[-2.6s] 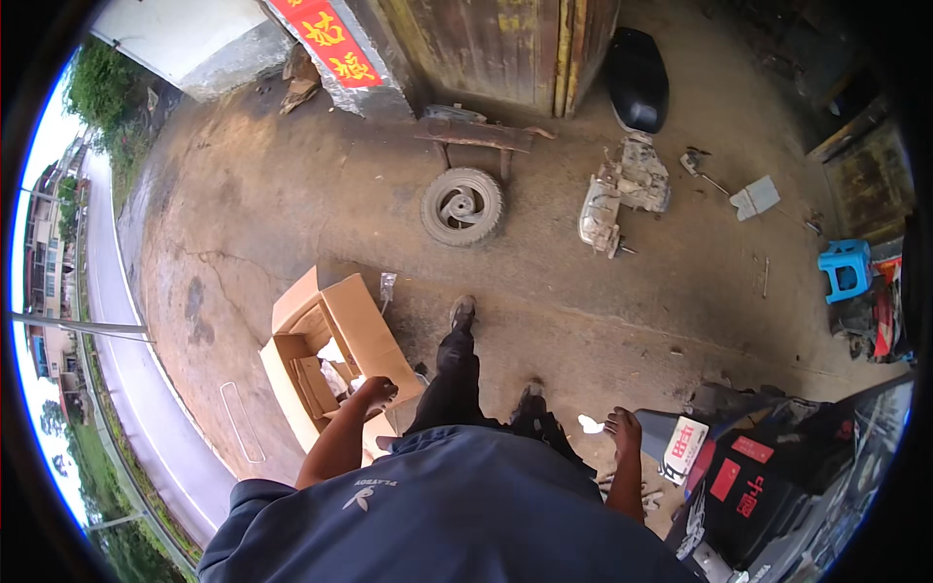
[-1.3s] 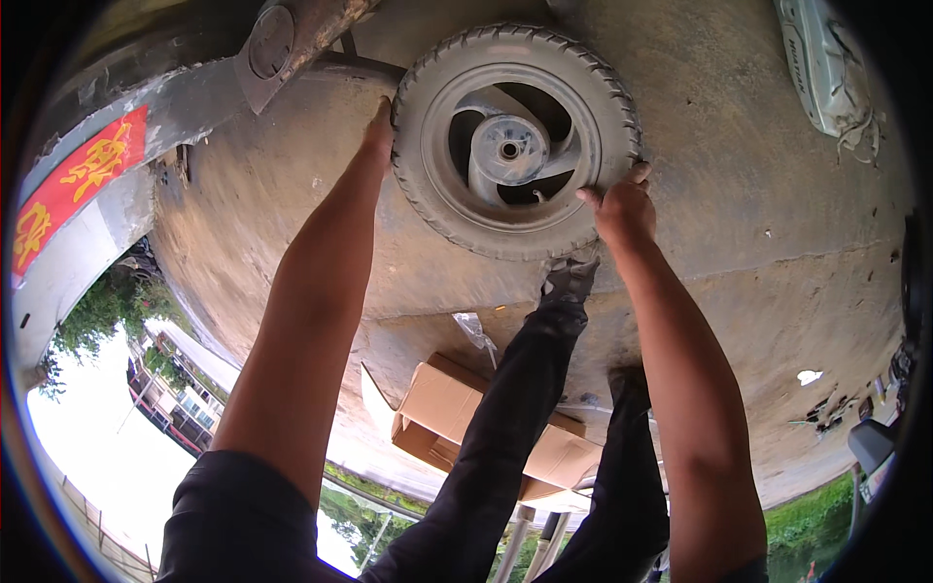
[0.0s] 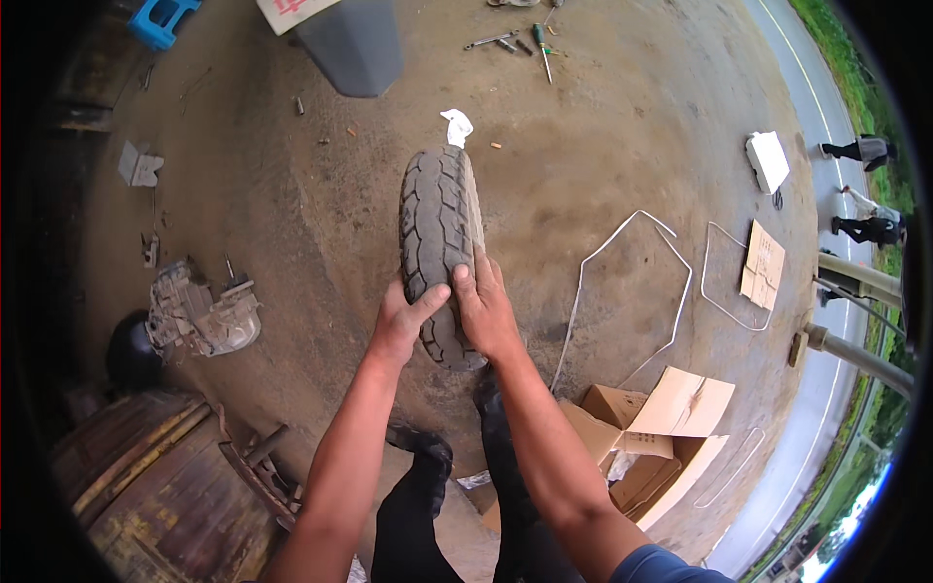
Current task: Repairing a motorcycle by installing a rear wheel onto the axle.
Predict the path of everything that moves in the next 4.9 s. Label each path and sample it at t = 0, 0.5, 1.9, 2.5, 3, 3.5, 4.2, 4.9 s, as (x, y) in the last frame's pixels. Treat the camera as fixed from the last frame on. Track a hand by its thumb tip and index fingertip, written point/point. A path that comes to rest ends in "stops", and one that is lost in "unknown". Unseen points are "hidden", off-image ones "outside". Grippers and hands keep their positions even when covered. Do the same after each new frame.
scooter wheel with dusty tire: (443, 251) (500, 119) outside outside outside outside outside outside
left hand: (445, 290)/(443, 260) (484, 155)/(448, 147) outside outside outside outside (353, 6)/(342, 14) (350, 13)/(343, 14)
right hand: (460, 271)/(470, 248) (483, 138)/(506, 115) outside outside outside outside outside outside

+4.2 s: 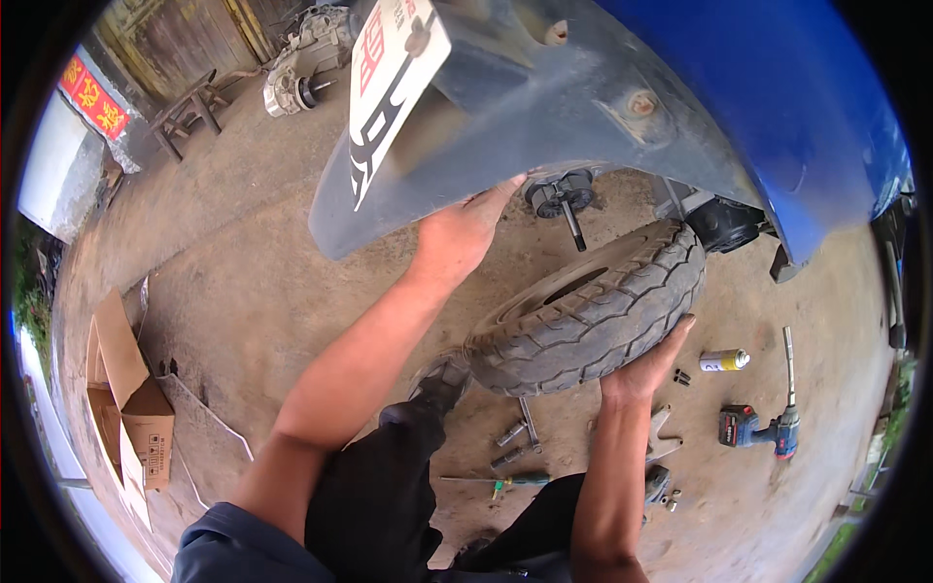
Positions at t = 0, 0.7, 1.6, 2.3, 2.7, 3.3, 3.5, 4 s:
scooter wheel with dusty tire: (586, 310) (577, 252) (565, 237) (543, 226) (546, 232) stops
shock absorber with red spring: (595, 167) (531, 158) (606, 155) (635, 152) stops
left hand: (514, 175)/(506, 162) (482, 168)/(497, 160) (510, 215)/(489, 173) (534, 277)/(495, 192) (550, 247)/(515, 180) (554, 239)/(530, 161) (547, 222)/(525, 159) (551, 231)/(520, 156)
right hand: (693, 319)/(658, 281) (648, 236)/(621, 217) (604, 200)/(604, 198) (617, 277)/(606, 285) (611, 288)/(603, 297) (598, 296)/(601, 309) (598, 299)/(602, 317) (609, 300)/(611, 313)

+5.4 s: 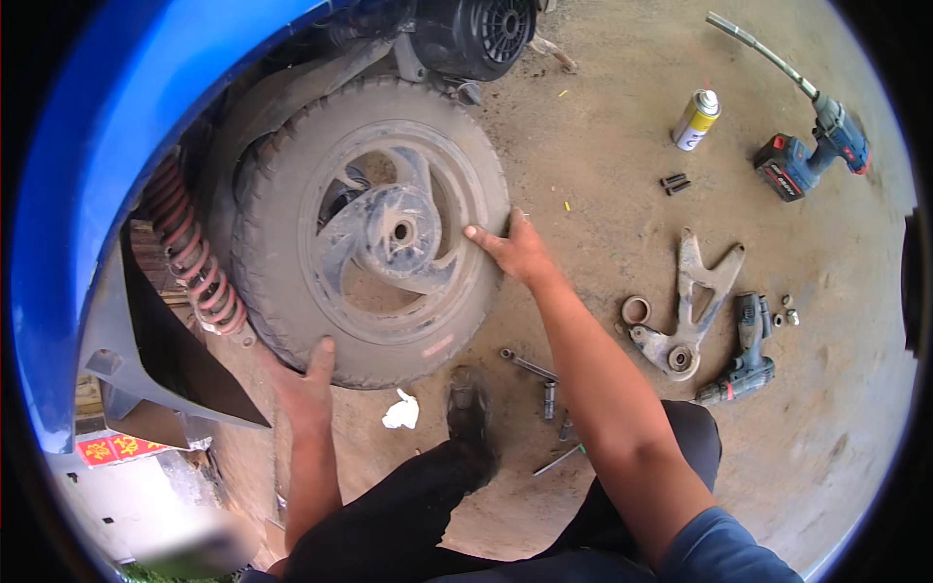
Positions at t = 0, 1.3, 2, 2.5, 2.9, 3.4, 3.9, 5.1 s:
scooter wheel with dusty tire: (373, 233) (410, 199) (410, 199) (410, 199) (382, 225) (386, 223) (397, 218) (402, 209)
green and yellow handled screwdriver: (542, 463) (542, 463) (579, 457) (449, 182) (431, 78) (435, 79) (424, 94) (442, 81)
left hand: (317, 340)/(251, 327) (410, 457)/(397, 447) (416, 376)/(419, 373) (378, 381)/(324, 355) (375, 360)/(325, 342) (385, 340)/(353, 358) (397, 337)/(356, 356) (401, 340)/(360, 352)
right hand: (461, 231)/(500, 218) (502, 345)/(512, 327) (616, 436)/(611, 429) (605, 115)/(608, 93) (530, 67)/(532, 60) (530, 59)/(533, 42) (536, 75)/(545, 50) (548, 61)/(552, 45)

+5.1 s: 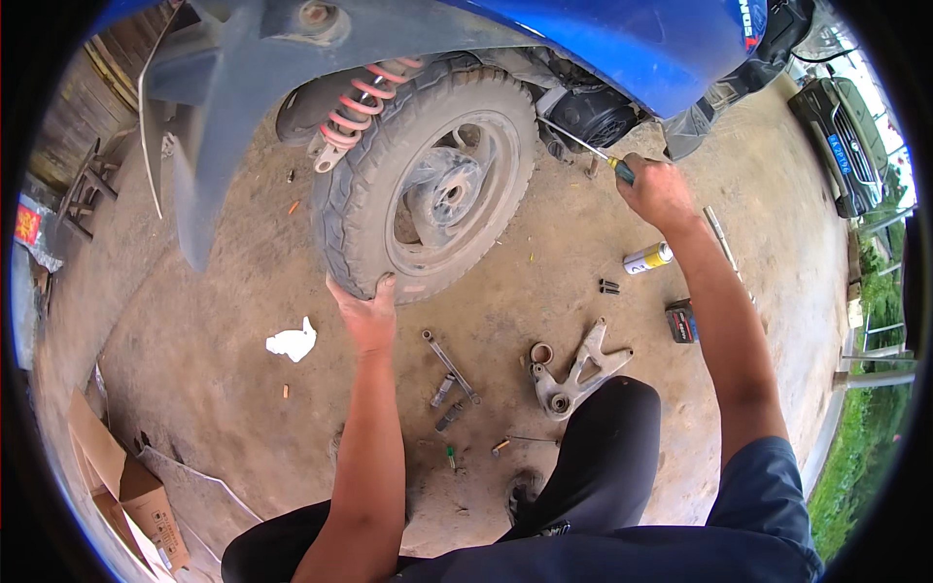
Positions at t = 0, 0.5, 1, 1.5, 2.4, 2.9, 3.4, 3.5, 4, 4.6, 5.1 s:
scooter wheel with dusty tire: (427, 182) (427, 178) (423, 192) (422, 176) (418, 182) (412, 180) (410, 185) (414, 183) (389, 169) (382, 165) (400, 170)
green and yellow handled screwdriver: (601, 154) (597, 159) (600, 161) (607, 158) (605, 185) (607, 176) (599, 176) (601, 176) (612, 315) (624, 405) (625, 405)
left hand: (391, 274)/(334, 263) (315, 275)/(328, 257) (304, 287)/(324, 267) (305, 275)/(323, 267) (302, 276)/(312, 260) (303, 275)/(314, 260) (302, 280)/(308, 257) (303, 278)/(308, 257) (287, 272)/(298, 257) (278, 218)/(268, 195) (278, 190)/(277, 164)
right hand: (622, 179)/(631, 173) (614, 182)/(625, 175) (617, 187)/(627, 183) (618, 183)/(628, 173) (599, 207)/(611, 216) (612, 198)/(624, 200) (616, 200)/(623, 192) (613, 202)/(620, 193) (619, 337)/(627, 331) (625, 438)/(634, 426) (585, 209)/(568, 218)

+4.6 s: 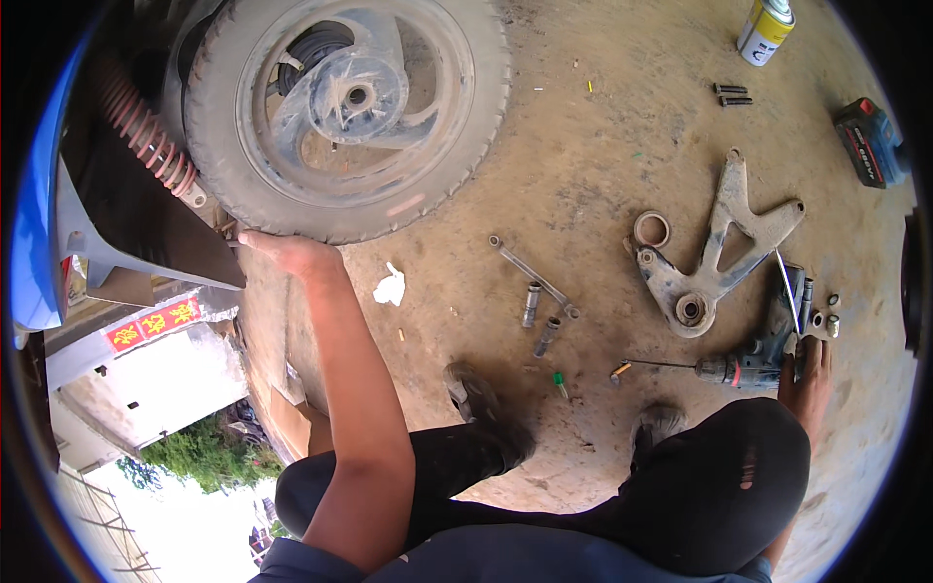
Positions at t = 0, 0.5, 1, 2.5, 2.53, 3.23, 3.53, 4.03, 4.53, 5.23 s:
scooter wheel with dusty tire: (347, 102) (363, 93) (347, 110) (264, 135) (264, 135) (264, 135) (265, 146) (257, 143) (263, 141) (313, 102)
shock absorber with red spring: (149, 138) (149, 138) (149, 138) (151, 180) (151, 184) (165, 185) (168, 181) (175, 175) (182, 165) (153, 142)
left hand: (239, 238)/(254, 209) (230, 218)/(244, 186) (244, 207)/(231, 179) (180, 217)/(185, 197) (178, 219)/(183, 199) (181, 209)/(175, 186) (188, 207)/(185, 190) (194, 200)/(192, 183) (199, 189)/(195, 171) (226, 215)/(225, 180)
right hand: (795, 356)/(809, 335) outside/(598, 16) (549, 113)/(576, 110) (285, 200)/(326, 99) (299, 203)/(343, 96) (424, 229)/(489, 153) (271, 215)/(292, 155) (264, 201)/(279, 144) (258, 198)/(284, 144) (410, 211)/(411, 176)

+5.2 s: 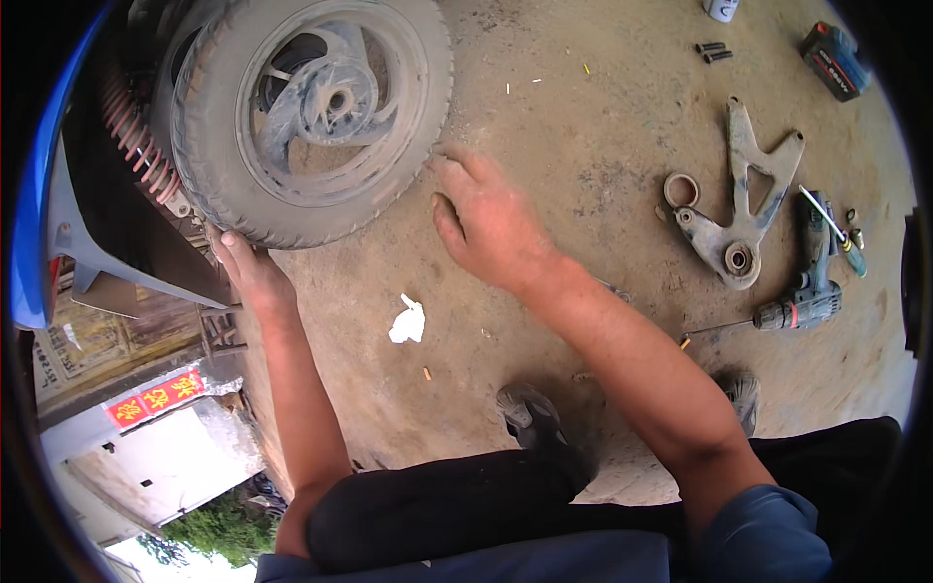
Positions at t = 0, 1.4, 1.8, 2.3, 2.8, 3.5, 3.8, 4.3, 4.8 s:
scooter wheel with dusty tire: (313, 109) (316, 100) (310, 106) (318, 106) (309, 103) (310, 96) (312, 96) (331, 94) (326, 85)
green and yellow handled screwdriver: (837, 233) (837, 233) (837, 233) (837, 233) (843, 173) outside outside outside outside
left hand: (223, 235)/(219, 203) (238, 253)/(252, 227) (258, 256)/(260, 239) (247, 242)/(264, 230) (260, 245)/(267, 214) (262, 240)/(268, 213) (261, 241)/(271, 213) (267, 242)/(282, 214) (288, 304)/(287, 273)
right hand: (441, 202)/(438, 161) (594, 181)/(580, 152) (565, 167)/(553, 137) (842, 220)/(836, 201) (870, 226)/(868, 202) outside outside outside outside

